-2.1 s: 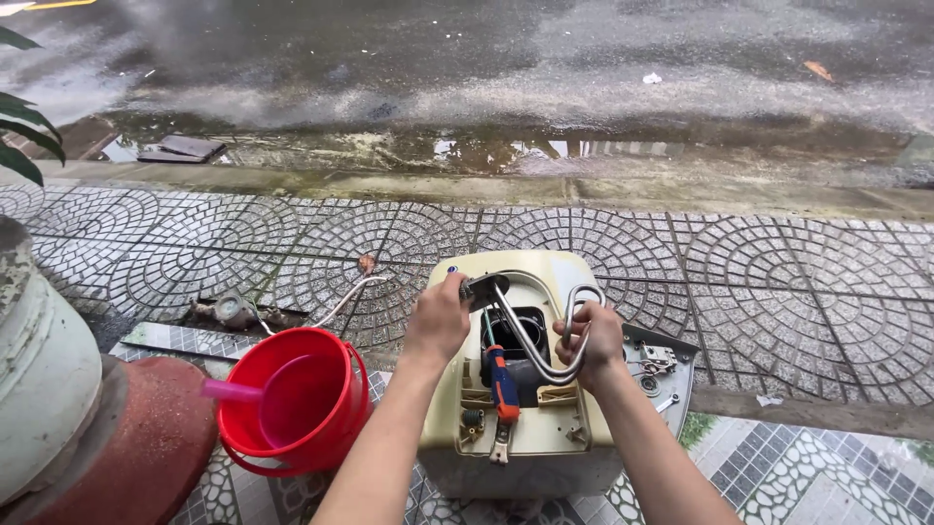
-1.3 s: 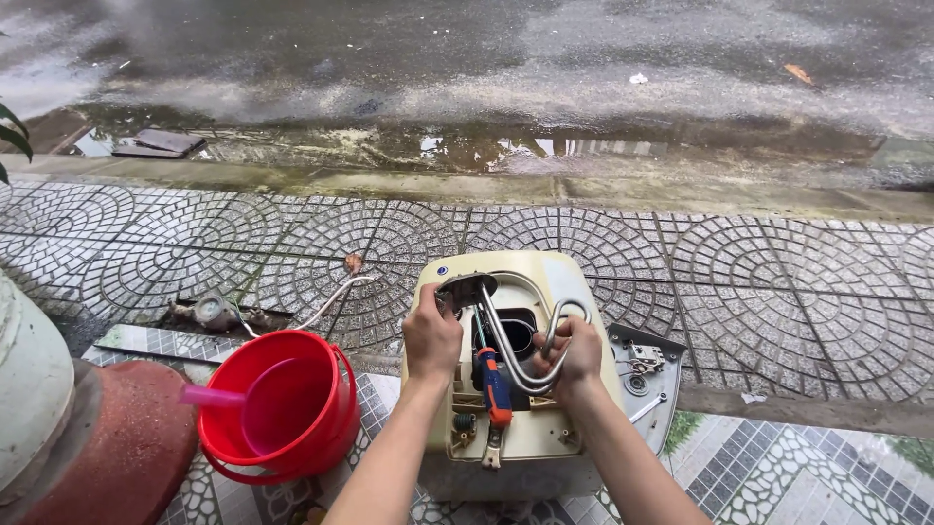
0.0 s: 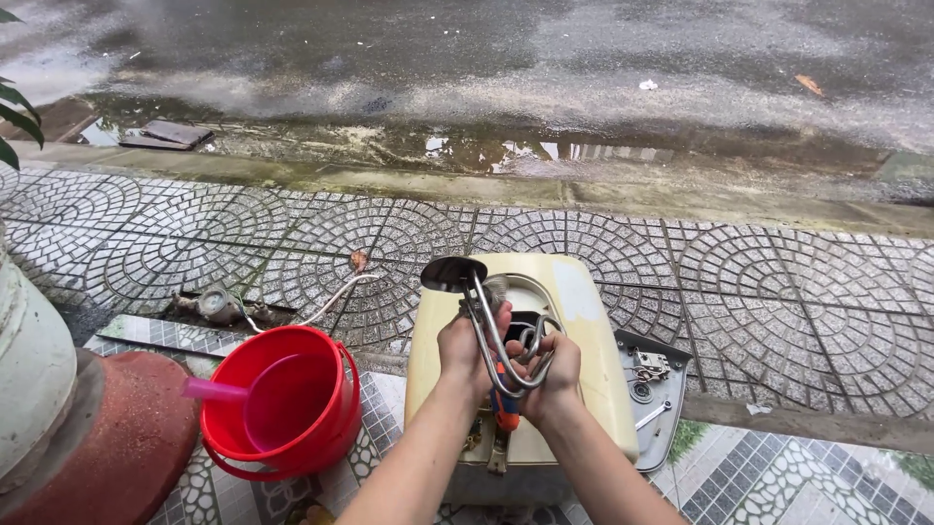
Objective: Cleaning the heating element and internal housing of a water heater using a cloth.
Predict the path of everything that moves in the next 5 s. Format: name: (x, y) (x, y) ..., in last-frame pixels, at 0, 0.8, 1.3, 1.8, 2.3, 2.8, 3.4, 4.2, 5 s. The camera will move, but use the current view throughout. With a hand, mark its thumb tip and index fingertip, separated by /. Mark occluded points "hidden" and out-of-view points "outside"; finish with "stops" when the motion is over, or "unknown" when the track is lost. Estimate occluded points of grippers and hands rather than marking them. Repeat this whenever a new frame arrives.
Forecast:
bent metal heating element: (496, 338) (505, 348) (499, 332) (501, 336) (523, 334) (507, 330) (497, 342) (502, 354) (497, 358)
gray mesh scouring cloth: (485, 300) (461, 295) (444, 292) (431, 291) (455, 239) (459, 284) (445, 292) (450, 293) (456, 295)
left hand: (482, 313)/(494, 304) (444, 286)/(474, 256) (442, 282)/(443, 277) (441, 289)/(437, 284) (461, 278)/(467, 224) (451, 291)/(449, 278) (445, 303)/(442, 284) (433, 306)/(447, 282) (434, 310)/(436, 279)
right hand: (534, 342)/(522, 344) (546, 325)/(558, 318) (540, 344)/(533, 348) (549, 316)/(549, 312) (560, 324)/(571, 299) (541, 338)/(553, 305) (532, 339)/(542, 309) (550, 344)/(561, 323) (538, 355)/(552, 347)

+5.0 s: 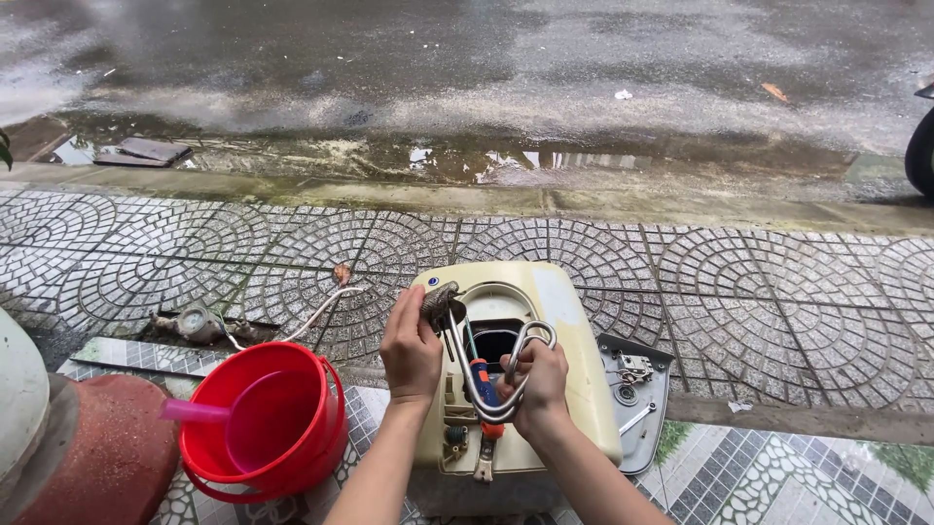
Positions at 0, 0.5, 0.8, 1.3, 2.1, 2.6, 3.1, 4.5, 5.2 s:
bent metal heating element: (482, 365) (480, 349) (480, 349) (494, 339) (476, 346) (482, 340) (495, 337) (495, 347) (488, 345)
gray mesh scouring cloth: (439, 303) (456, 311) (427, 311) (417, 279) (410, 276) (428, 290) (429, 284) (437, 302) (422, 296)
left hand: (418, 319)/(418, 288) (457, 308)/(460, 298) (440, 322)/(441, 316) (412, 298)/(419, 276) (414, 294)/(399, 276) (438, 286)/(436, 280) (442, 290)/(435, 269) (436, 307)/(433, 298) (432, 289)/(416, 268)
right hand: (522, 359)/(536, 351) (527, 345)/(514, 346) (528, 333)/(534, 325) (553, 321)/(563, 297) (525, 342)/(539, 307) (533, 329)/(541, 313) (551, 327)/(562, 293) (541, 339)/(557, 313) (546, 333)/(561, 312)

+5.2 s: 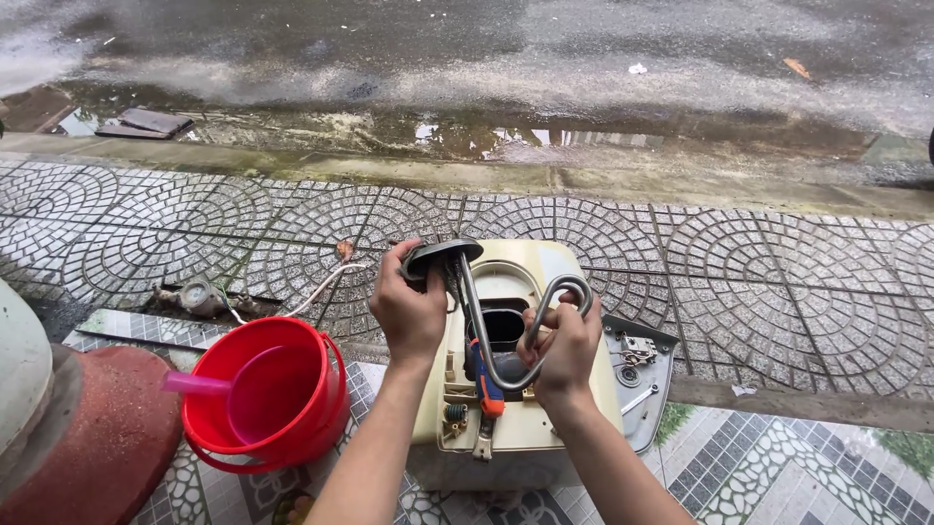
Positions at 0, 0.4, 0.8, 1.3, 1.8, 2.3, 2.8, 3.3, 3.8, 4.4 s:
bent metal heating element: (490, 324) (482, 330) (503, 322) (492, 323) (489, 317) (526, 308) (504, 312) (519, 314) (514, 313) (491, 323)
gray mesh scouring cloth: (423, 273) (429, 279) (444, 285) (436, 281) (464, 288) (428, 285) (473, 300) (419, 283) (463, 282) (424, 287)
left hand: (433, 265)/(417, 243) (431, 275)/(417, 252) (424, 281)/(439, 251) (425, 285)/(432, 269) (467, 277)/(471, 272) (410, 264)/(409, 249) (465, 288)/(484, 271) (404, 270)/(396, 265) (466, 273)/(458, 246) (435, 277)/(433, 275)
right hand: (550, 313)/(567, 292) (537, 324)/(557, 293) (561, 311)/(580, 284) (551, 315)/(566, 294) (521, 338)/(514, 337) (578, 311)/(574, 314) (519, 335)/(525, 297) (560, 306)/(580, 283) (544, 314)/(562, 286) (550, 316)/(569, 285)

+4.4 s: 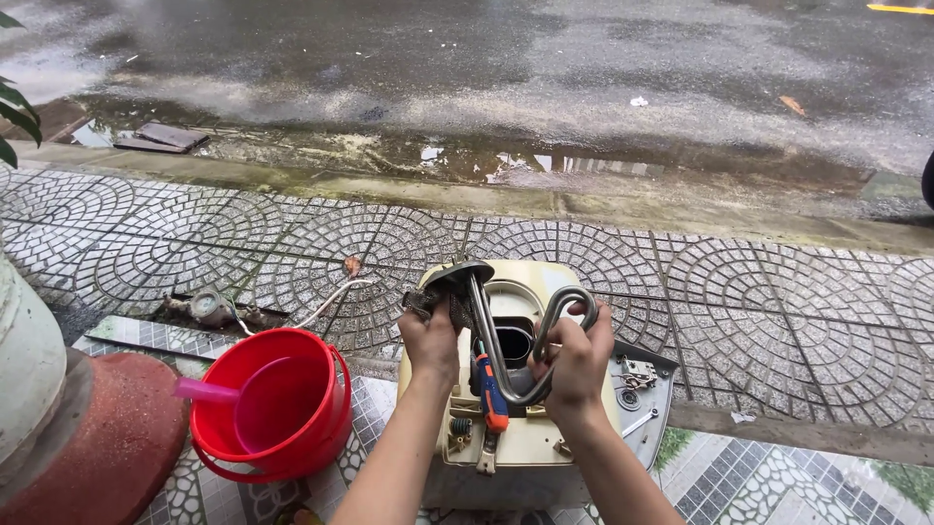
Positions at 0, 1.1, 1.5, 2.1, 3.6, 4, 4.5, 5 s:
bent metal heating element: (499, 338) (499, 347) (498, 329) (489, 346) (525, 351) (547, 360) stops
gray mesh scouring cloth: (433, 303) (443, 304) (458, 307) (424, 305) (462, 305) (451, 290) (511, 313) (501, 317)
left hand: (445, 294)/(443, 292) (442, 298)/(447, 285) (444, 299)/(458, 273) (426, 294)/(428, 289) (440, 302)/(460, 281) (462, 311)/(464, 293) (485, 325)/(494, 314) (473, 330)/(492, 303)
right hand: (555, 333)/(573, 305) (550, 346)/(566, 320) (516, 364)/(523, 332) (533, 348)/(550, 325) (570, 341)/(580, 324) (588, 347)/(596, 330) stops

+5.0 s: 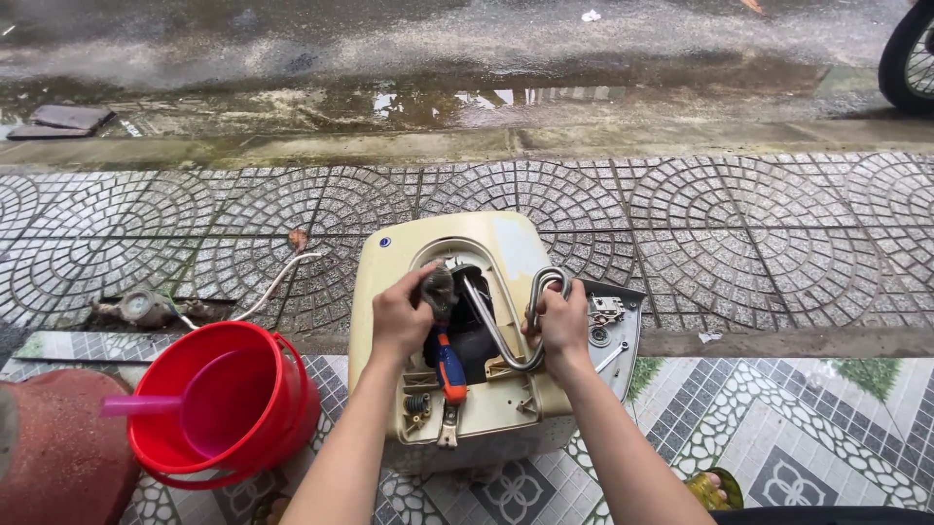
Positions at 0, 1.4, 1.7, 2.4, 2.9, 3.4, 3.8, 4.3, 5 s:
bent metal heating element: (505, 324) (495, 329) (502, 328) (490, 333) (487, 330) (502, 323) (671, 301) (720, 380) (706, 382)
gray mesh scouring cloth: (438, 289) (243, 430) stops
blue and orange screwdriver: (450, 366) (449, 367) (439, 362) (369, 316) (373, 406) (376, 471) stops
left hand: (418, 302)/(436, 269) (462, 340)/(425, 327) (445, 345)/(421, 315) (401, 322)/(391, 308) (371, 407)/(368, 404) (343, 379)/(342, 384) (416, 316)/(376, 298) (411, 326)/(382, 291) (411, 324)/(382, 289)
right hand: (541, 307)/(548, 290) (547, 304)/(561, 288) (537, 309)/(550, 290) (538, 306)/(552, 287) (541, 303)/(552, 285) (546, 304)/(559, 289) (672, 335)/(661, 326) (702, 417)/(700, 416) (700, 415)/(706, 418)

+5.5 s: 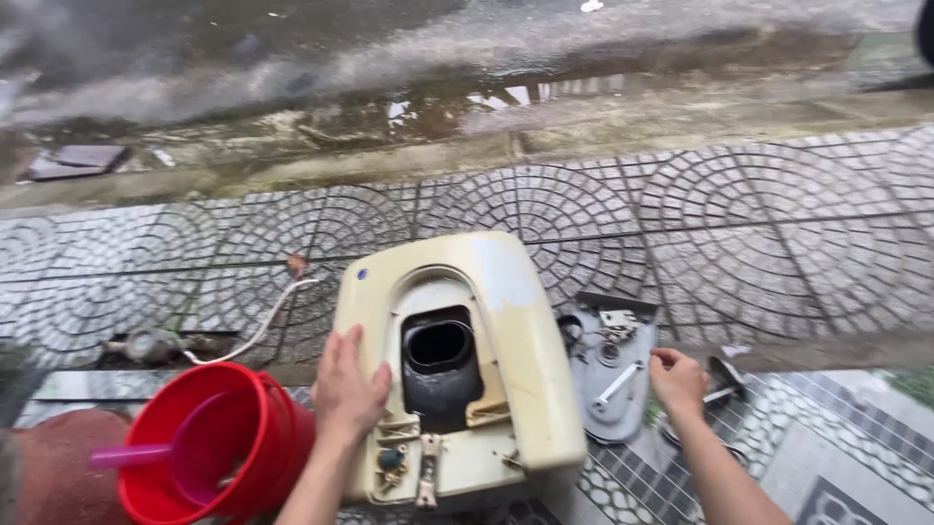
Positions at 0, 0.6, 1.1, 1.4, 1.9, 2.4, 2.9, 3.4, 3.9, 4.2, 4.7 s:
metal thermostat with probe wire: (617, 324) (613, 321) (630, 285) (622, 268) (415, 369) (463, 350) (390, 347) (383, 353) (399, 353) (403, 350) (430, 360)
left hand: (384, 366)/(356, 329) (384, 365)/(357, 331) (385, 363)/(358, 329) (386, 363)/(343, 313) (346, 402)/(389, 314) (447, 363)/(448, 345) (387, 320)/(383, 317) (372, 324)/(372, 322) (388, 323)/(389, 342) (414, 329)/(409, 353) (412, 340)/(409, 336)
right hand: (656, 359)/(649, 355) (615, 355)/(599, 316) (653, 281)/(660, 296) (661, 246)/(659, 241) (472, 335)/(479, 322) (495, 255)/(479, 259) (427, 268)/(409, 281) (383, 313)/(380, 313) (421, 314)/(403, 310) (383, 371)/(405, 315) (451, 290)/(430, 320)

